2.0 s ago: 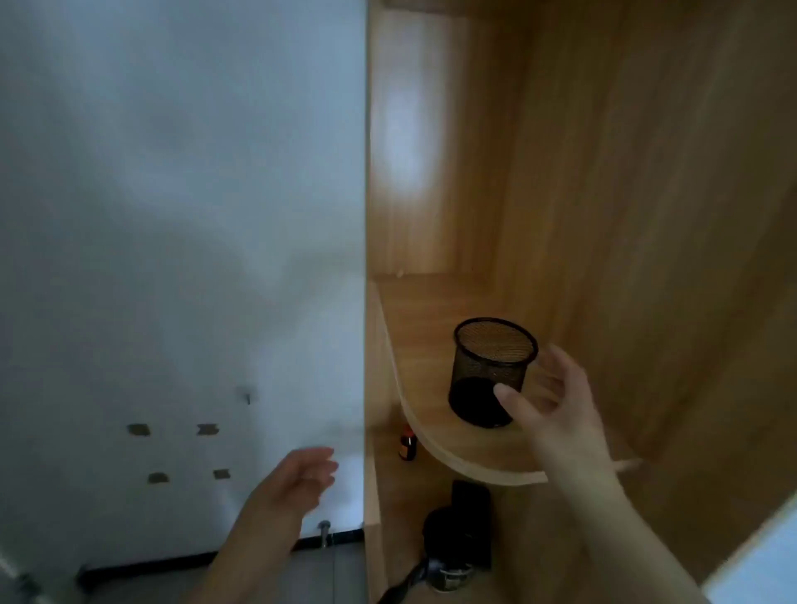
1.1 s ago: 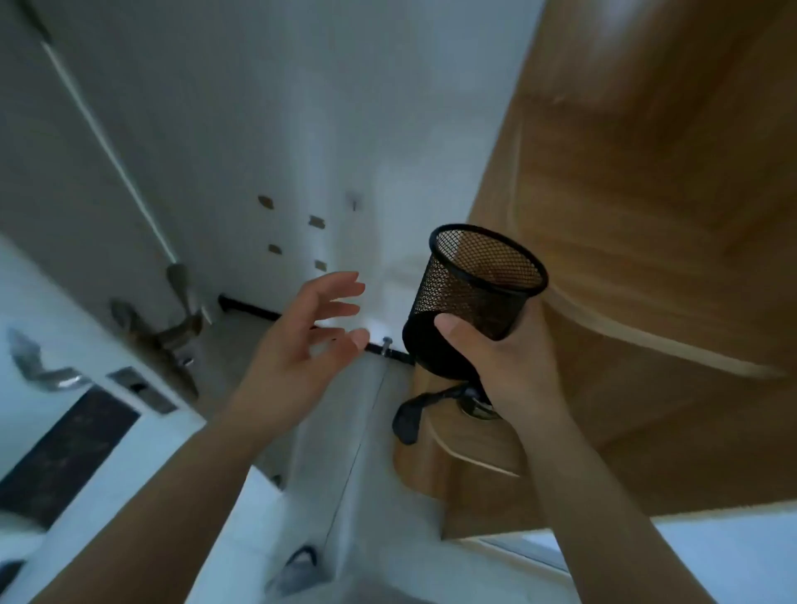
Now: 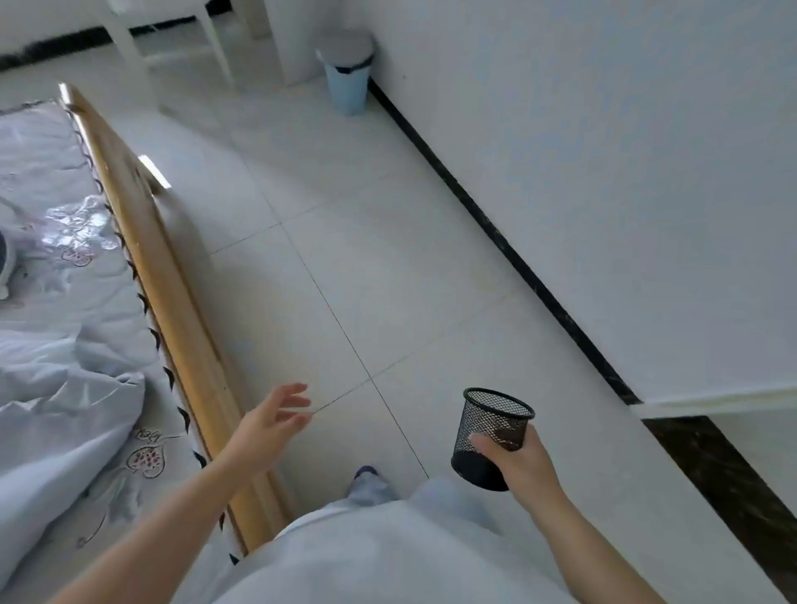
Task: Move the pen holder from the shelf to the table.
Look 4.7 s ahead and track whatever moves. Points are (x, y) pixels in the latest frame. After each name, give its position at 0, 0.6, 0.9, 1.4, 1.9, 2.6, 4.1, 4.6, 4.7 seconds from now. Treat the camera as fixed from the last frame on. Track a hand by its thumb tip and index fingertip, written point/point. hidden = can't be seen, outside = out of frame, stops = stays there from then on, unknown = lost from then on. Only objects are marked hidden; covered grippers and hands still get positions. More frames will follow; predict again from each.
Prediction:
black mesh pen holder: (491, 438) (345, 178) (286, 93) (253, 21) outside outside outside outside outside
left hand: (307, 412)/(309, 388) (216, 175)/(213, 171) (165, 125)/(162, 123) outside outside outside outside outside outside
right hand: (469, 439)/(489, 422) (326, 169)/(343, 166) (266, 86)/(283, 82) (232, 10)/(251, 9) outside outside outside outside outside

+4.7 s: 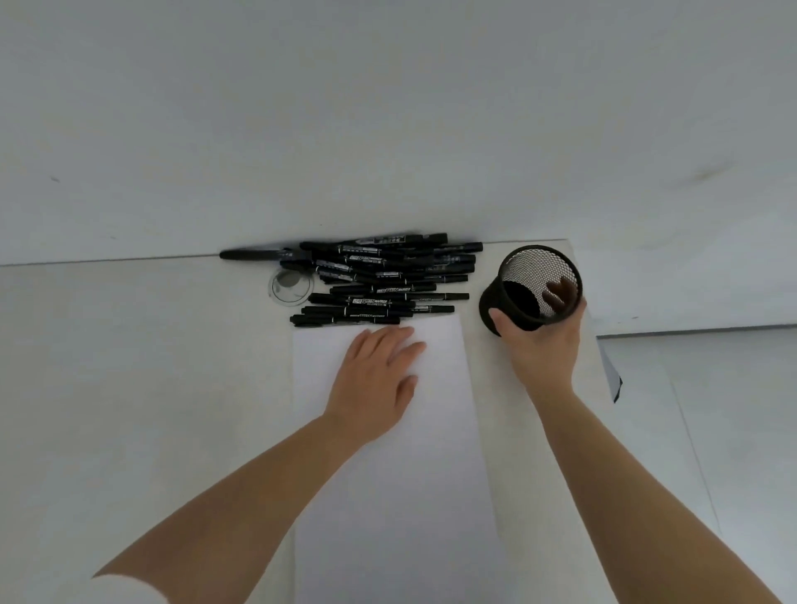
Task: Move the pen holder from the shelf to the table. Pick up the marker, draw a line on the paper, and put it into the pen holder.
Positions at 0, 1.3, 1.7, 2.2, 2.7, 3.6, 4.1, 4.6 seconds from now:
black marker: (258, 254) (258, 254) (258, 254) (258, 254) (277, 248) (363, 376) (376, 385) (382, 390)
black marker cap: hidden hidden hidden hidden hidden (316, 392) (328, 403) hidden
left hand: (410, 375)/(416, 345) (416, 371)/(425, 337) (399, 382)/(406, 353) (331, 371)/(330, 339) (331, 366)/(327, 329) (329, 398)/(305, 356) (340, 407)/(335, 395) (352, 417)/(338, 408)
right hand: (490, 310)/(554, 277) (493, 290)/(554, 261) (488, 315)/(495, 296) (304, 249)/(299, 241) (300, 246)/(312, 229) (399, 346)/(390, 364) (414, 350)/(401, 372) (378, 370)/(366, 396)

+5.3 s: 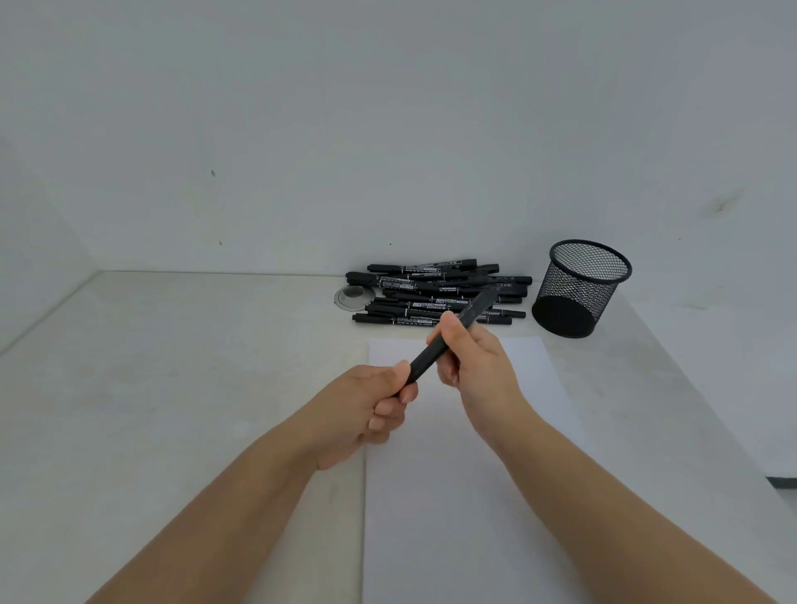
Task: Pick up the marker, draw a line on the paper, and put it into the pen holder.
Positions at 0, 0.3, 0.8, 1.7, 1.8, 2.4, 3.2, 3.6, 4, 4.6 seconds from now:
black marker: (442, 344) (427, 325) (441, 328) (422, 302) (419, 319) (429, 322) (441, 345) (419, 352) stops
black marker cap: hidden hidden hidden (363, 354) (369, 362) (361, 355) (374, 372) (366, 373) hidden hidden
left hand: (412, 359)/(404, 400) (398, 344)/(396, 378) (401, 348)/(395, 391) (363, 358)/(367, 381) (365, 359)/(369, 384) (356, 352)/(358, 389) (378, 375)/(373, 391) (377, 370)/(377, 386) (368, 365)/(373, 398) (366, 360)/(375, 395)
right hand: (441, 314)/(434, 347) (430, 293)/(420, 324) (438, 295)/(436, 331) (407, 298)/(403, 305) (405, 317)/(400, 323) (414, 322)/(412, 326) (441, 329)/(436, 344) (425, 330)/(428, 355) (419, 334)/(421, 361) (409, 337)/(417, 352)

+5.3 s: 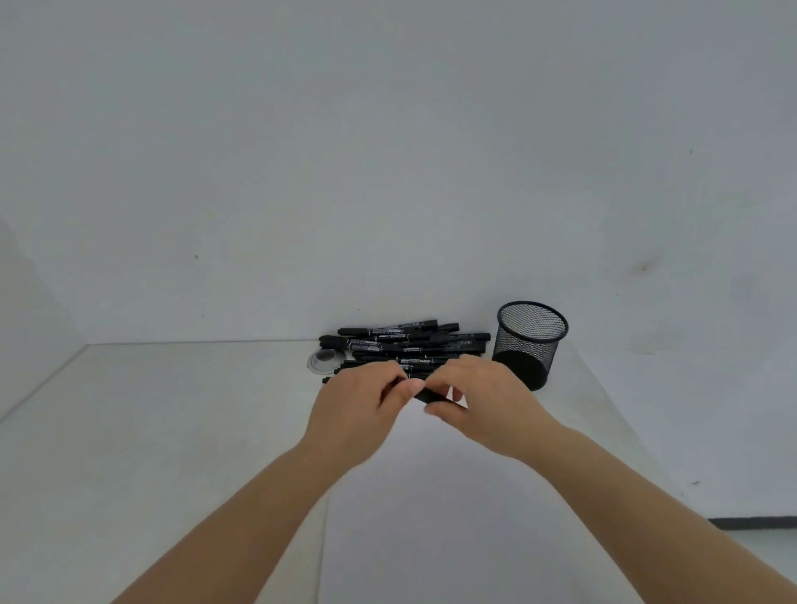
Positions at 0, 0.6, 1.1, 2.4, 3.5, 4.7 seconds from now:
black marker: (426, 395) (556, 311) (548, 336) (540, 342) stops
black marker without a cap: hidden (374, 330) (372, 331) (421, 411) (398, 386) (576, 320)
left hand: (417, 374)/(401, 400) (440, 335)/(439, 322) (447, 341)/(437, 328) (358, 409)/(378, 411) (363, 465)/(369, 435) (415, 345)/(414, 336)
right hand: (420, 402)/(420, 392) (557, 299)/(562, 281) (548, 308)/(544, 309) (408, 402)/(398, 422) (386, 382)/(390, 391) (547, 313)/(547, 315)

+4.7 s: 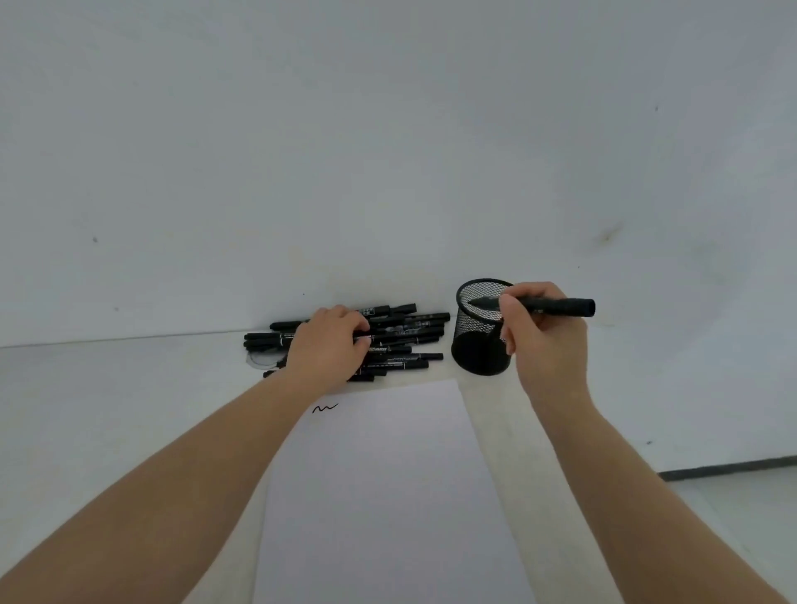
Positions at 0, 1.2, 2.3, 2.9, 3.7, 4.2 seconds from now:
black marker without a cap: (533, 305) (477, 348) (437, 365) (488, 392) (511, 419) (511, 419)
black marker: (361, 314) (295, 275) (243, 324) (279, 351) (362, 396) (401, 420)
left hand: (366, 333)/(366, 322) (306, 268)/(311, 257) (246, 324)/(251, 299) (276, 361)/(288, 337) (357, 408)/(366, 404) (352, 426)/(351, 437)
right hand: (504, 295)/(503, 298) (469, 367)/(455, 336) (420, 401)/(407, 350) (487, 417)/(482, 414) (424, 399)/(418, 403) (396, 383)/(390, 417)

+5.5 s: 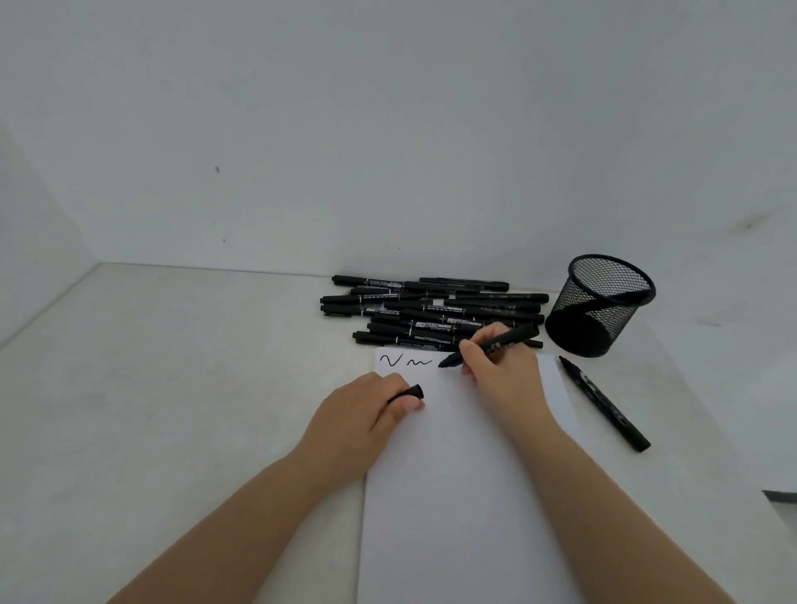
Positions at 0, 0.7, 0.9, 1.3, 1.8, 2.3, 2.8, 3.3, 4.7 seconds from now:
black marker: (488, 346) (529, 334) (490, 357) (475, 372) (460, 380) (454, 378) (485, 343) (642, 246) (633, 290)
black marker: hidden hidden hidden hidden hidden hidden hidden (451, 281) (493, 295)
left hand: (413, 392)/(415, 400) (410, 389)/(414, 401) (408, 392)/(407, 404) (411, 396)/(407, 406) (412, 398)/(397, 422) (410, 392)/(401, 424) (458, 328)/(438, 344) (439, 287)/(442, 289) (484, 298)/(493, 289)
right hand: (464, 341)/(467, 350) (502, 325)/(507, 330) (483, 339)/(469, 351) (461, 359)/(458, 369) (449, 365)/(453, 382) (448, 364)/(449, 378) (489, 364)/(493, 342) (627, 239)/(664, 204) (518, 271)/(512, 279)

